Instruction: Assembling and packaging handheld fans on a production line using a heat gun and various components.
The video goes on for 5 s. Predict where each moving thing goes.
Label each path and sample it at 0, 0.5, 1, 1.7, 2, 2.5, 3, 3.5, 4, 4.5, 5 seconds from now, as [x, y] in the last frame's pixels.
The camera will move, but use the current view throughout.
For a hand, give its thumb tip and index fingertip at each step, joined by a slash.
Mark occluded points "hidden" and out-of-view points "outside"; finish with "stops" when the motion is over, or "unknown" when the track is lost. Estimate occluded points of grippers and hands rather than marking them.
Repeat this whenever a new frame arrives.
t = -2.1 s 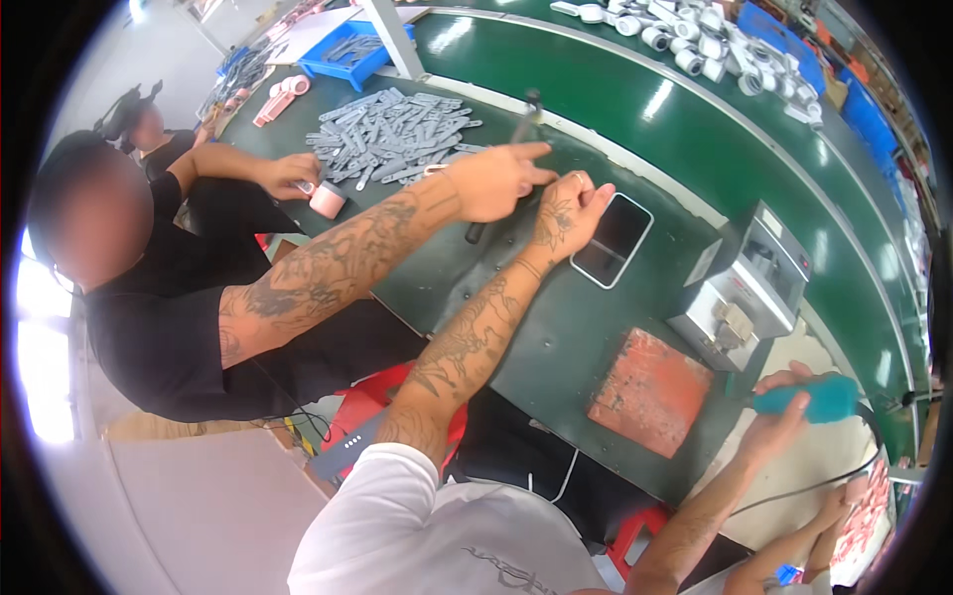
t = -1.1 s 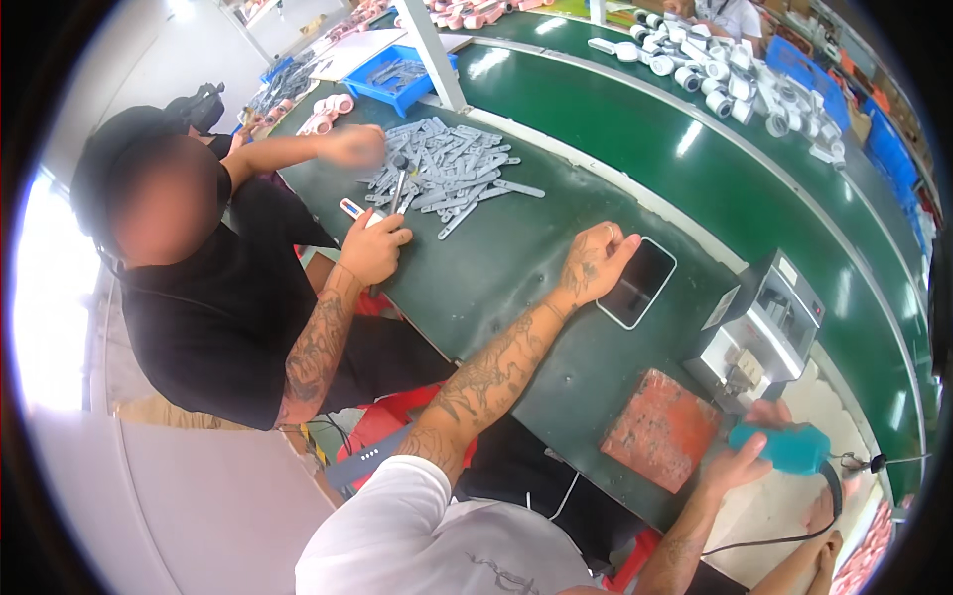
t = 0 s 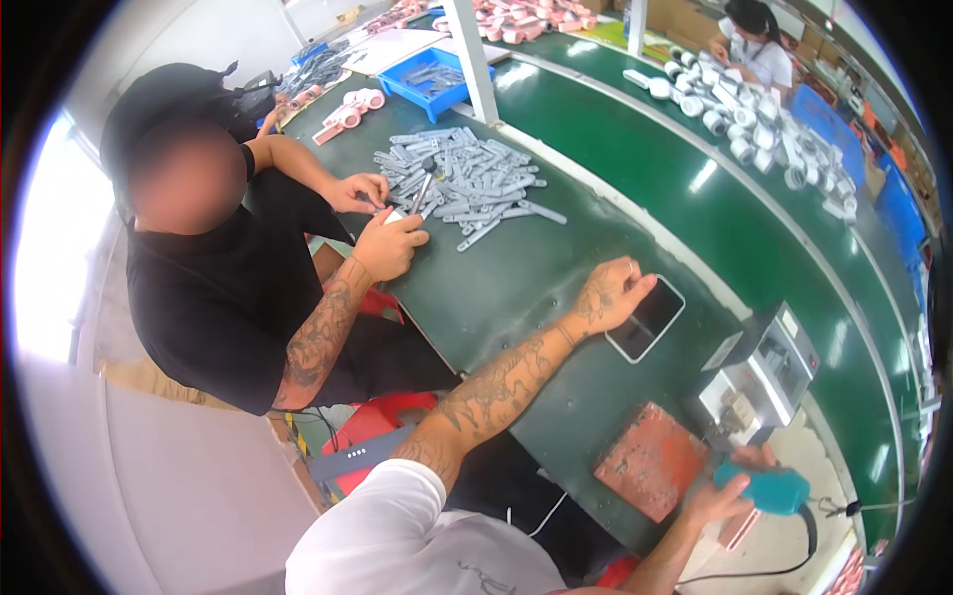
teal electric screwdriver: [767, 488] [770, 490] [769, 490] [767, 488] [767, 490] [766, 488] [765, 494] [766, 492] [740, 565] [745, 580] [778, 567]
pink handheld fan: [739, 524] [739, 524] [739, 524] [739, 524] [739, 524] [739, 524] [739, 524] [739, 524] [739, 524] [766, 506] [693, 487]
right hand: [745, 477]/[767, 451] [748, 476]/[769, 451] [746, 475]/[769, 453] [747, 477]/[768, 449] [747, 482]/[767, 449] [746, 483]/[764, 448] [743, 489]/[765, 455] [738, 479]/[751, 456] [721, 548]/[753, 529] [730, 569]/[754, 553] [769, 569]/[748, 531]

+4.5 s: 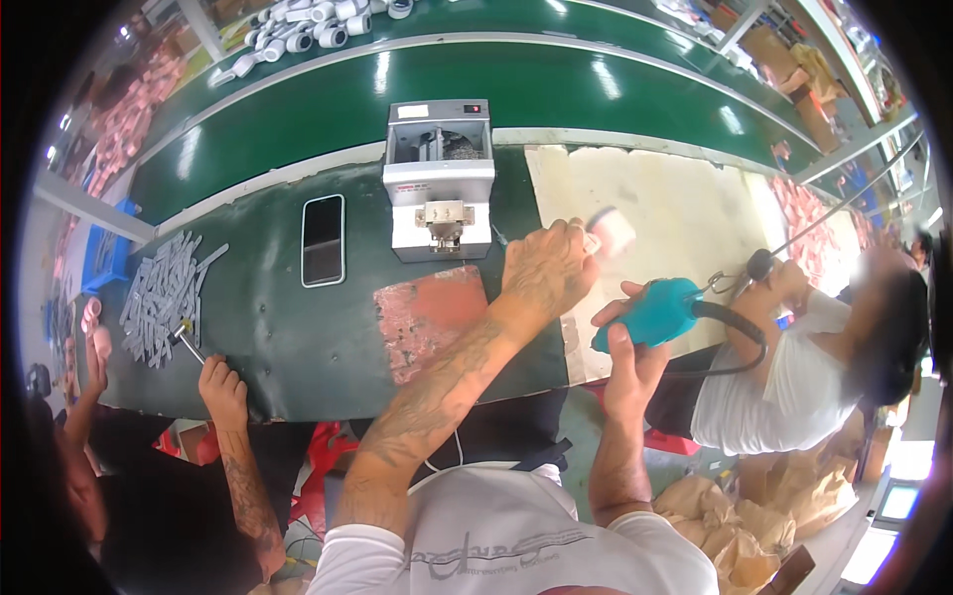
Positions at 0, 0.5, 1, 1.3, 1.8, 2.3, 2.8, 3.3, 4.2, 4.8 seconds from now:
teal electric screwdriver: [652, 315] [636, 289] [489, 163] [487, 173] [541, 218] [539, 242] [539, 248] [556, 234] [527, 210] [493, 171]
pink handheld fan: [599, 241] [492, 305] [476, 299] [471, 298] [482, 301] [479, 304] [477, 309] [479, 304] [479, 305] [472, 306]
left hand: [588, 258]/[573, 241] [469, 325]/[460, 307] [480, 322]/[468, 287] [480, 319]/[467, 282] [479, 322]/[469, 281] [477, 315]/[472, 286] [472, 316]/[475, 290] [483, 327]/[472, 284] [483, 326]/[474, 286] [470, 321]/[469, 286]
right hand: [615, 326]/[632, 287] [612, 307]/[563, 290] [436, 179]/[441, 169] [439, 196]/[445, 189] [488, 236]/[487, 217] [497, 272]/[478, 235] [503, 276]/[477, 237] [512, 259]/[498, 223] [479, 224]/[485, 228] [444, 186]/[451, 189]

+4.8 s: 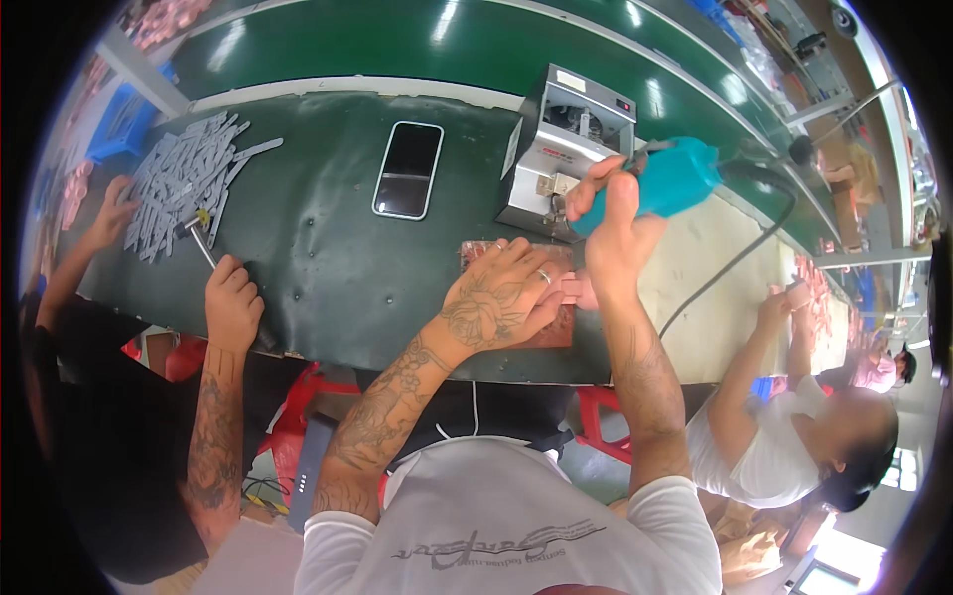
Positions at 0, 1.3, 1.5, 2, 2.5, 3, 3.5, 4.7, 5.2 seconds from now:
teal electric screwdriver: [661, 181] [676, 268] [742, 322] [701, 230] [684, 240] [687, 246] [697, 252] [688, 245] [679, 235]
pink handheld fan: [575, 290] [582, 293] [558, 345] [221, 197] stops
left hand: [551, 301]/[560, 267] [556, 306]/[565, 282] [516, 319]/[542, 290] [350, 216]/[335, 178] [526, 353]/[550, 276] [512, 355]/[523, 297] [519, 386]/[523, 325] [523, 374]/[519, 316] [519, 368]/[517, 314]
right hand: [620, 174]/[603, 175] [644, 275]/[622, 256] [759, 321]/[717, 277] [686, 217]/[675, 205] [668, 231]/[662, 209] [667, 239]/[663, 213] [682, 248]/[672, 218] [671, 240]/[663, 214] [661, 233]/[649, 219]

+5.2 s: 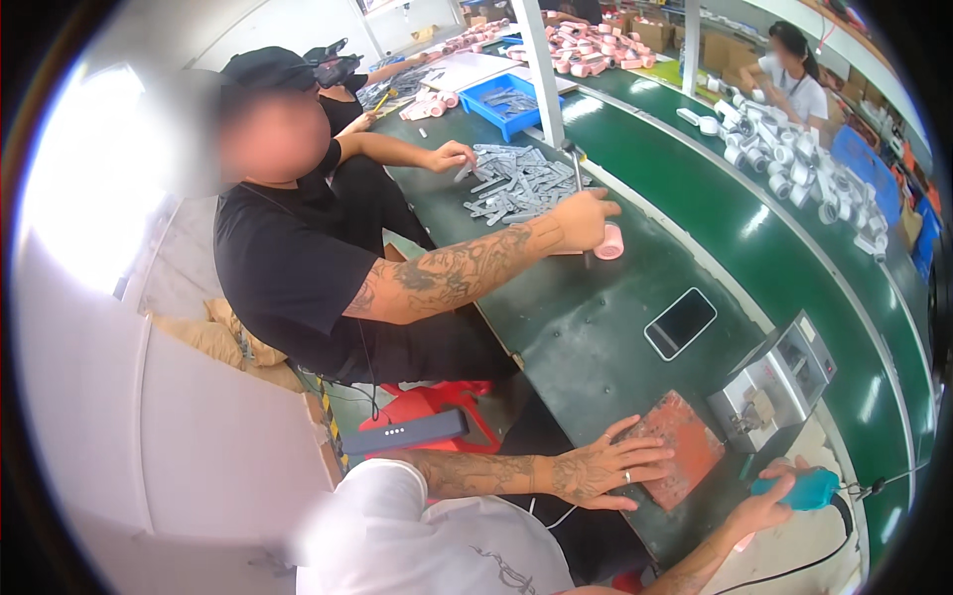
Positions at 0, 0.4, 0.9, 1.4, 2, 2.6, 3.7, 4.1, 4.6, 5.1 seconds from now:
teal electric screwdriver: [801, 488] [798, 489] [794, 494] [795, 490] [788, 483] [790, 477] stops
left hand: [631, 504]/[666, 465] [626, 344]/[645, 320] [610, 348]/[629, 349] [606, 333]/[624, 344] [643, 331]/[639, 309] [670, 277]/[660, 283] [671, 283]/[662, 289] [667, 284]/[659, 287] [658, 279]/[650, 283] [666, 288]/[658, 291]
right hand: [792, 475]/[791, 467] [788, 475]/[785, 466] [786, 480]/[782, 474] [781, 475]/[783, 465] [772, 488]/[775, 458] [761, 466]/[757, 455] [766, 461]/[776, 432] [766, 465]/[770, 431] stops

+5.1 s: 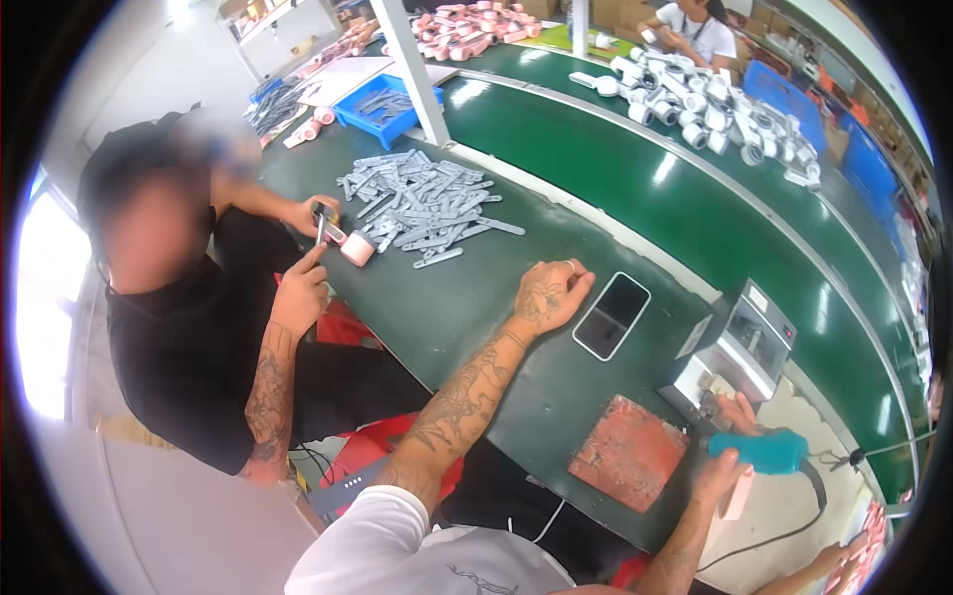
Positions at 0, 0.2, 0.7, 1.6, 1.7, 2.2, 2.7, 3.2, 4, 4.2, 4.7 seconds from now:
teal electric screwdriver: [762, 451] [765, 458] [752, 449] [748, 566] [751, 559] [755, 548] [800, 432] [765, 410] [782, 451] [775, 450] [768, 446]
pink handheld fan: [736, 492] [736, 492] [736, 492] [746, 469] [754, 469] [709, 481] [675, 482] [674, 460] stops
left hand: [590, 279]/[582, 283] [596, 278]/[587, 282] [579, 266]/[568, 271] [733, 491]/[723, 456] [740, 486]/[739, 459] [672, 484]/[701, 477] [656, 482]/[676, 456] [661, 473]/[671, 441] [662, 473]/[676, 441] [661, 473]/[675, 440] [661, 474]/[669, 445]
right hand: [730, 451]/[730, 409] [733, 456]/[731, 415] [721, 452]/[741, 409] [729, 567]/[755, 538] [732, 559]/[757, 531] [734, 545]/[753, 513] [772, 413]/[761, 399] [736, 395]/[731, 385] [747, 431]/[742, 412] [742, 438]/[738, 415] [733, 434]/[725, 428]

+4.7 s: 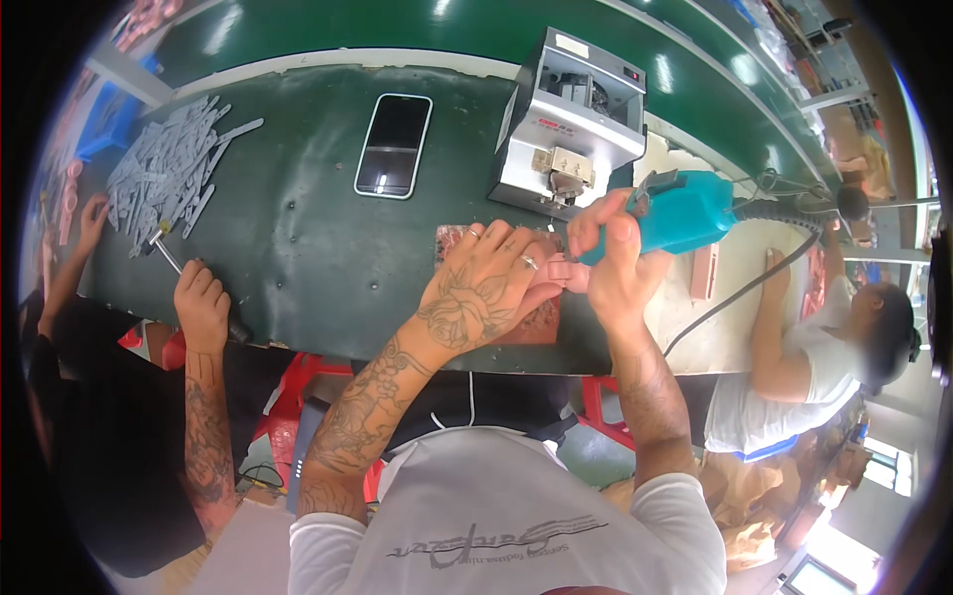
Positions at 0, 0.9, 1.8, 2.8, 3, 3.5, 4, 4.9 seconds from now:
teal electric screwdriver: [673, 214] [664, 154] [682, 264] [704, 362] [696, 367] [688, 412] [713, 370] [657, 151]
pink handheld fan: [561, 272] [561, 283] [559, 271] [243, 187] [107, 306] stops
pink handheld fan: [703, 269] [703, 269] [703, 269] [703, 269] [703, 269] [712, 254] [652, 306] [564, 279]
left hand: [551, 291]/[542, 255] [541, 287]/[547, 249] [536, 284]/[549, 251] [276, 185]/[268, 156] [475, 204]/[473, 169] [716, 254]/[697, 236] [614, 301]/[614, 287] [551, 293]/[542, 249]
right hand: [615, 215]/[600, 209] [604, 143]/[594, 143] [627, 271]/[608, 246] [690, 373]/[659, 332] [673, 387]/[647, 337] [650, 430]/[638, 379] [728, 402]/[663, 338] [612, 142]/[591, 144]

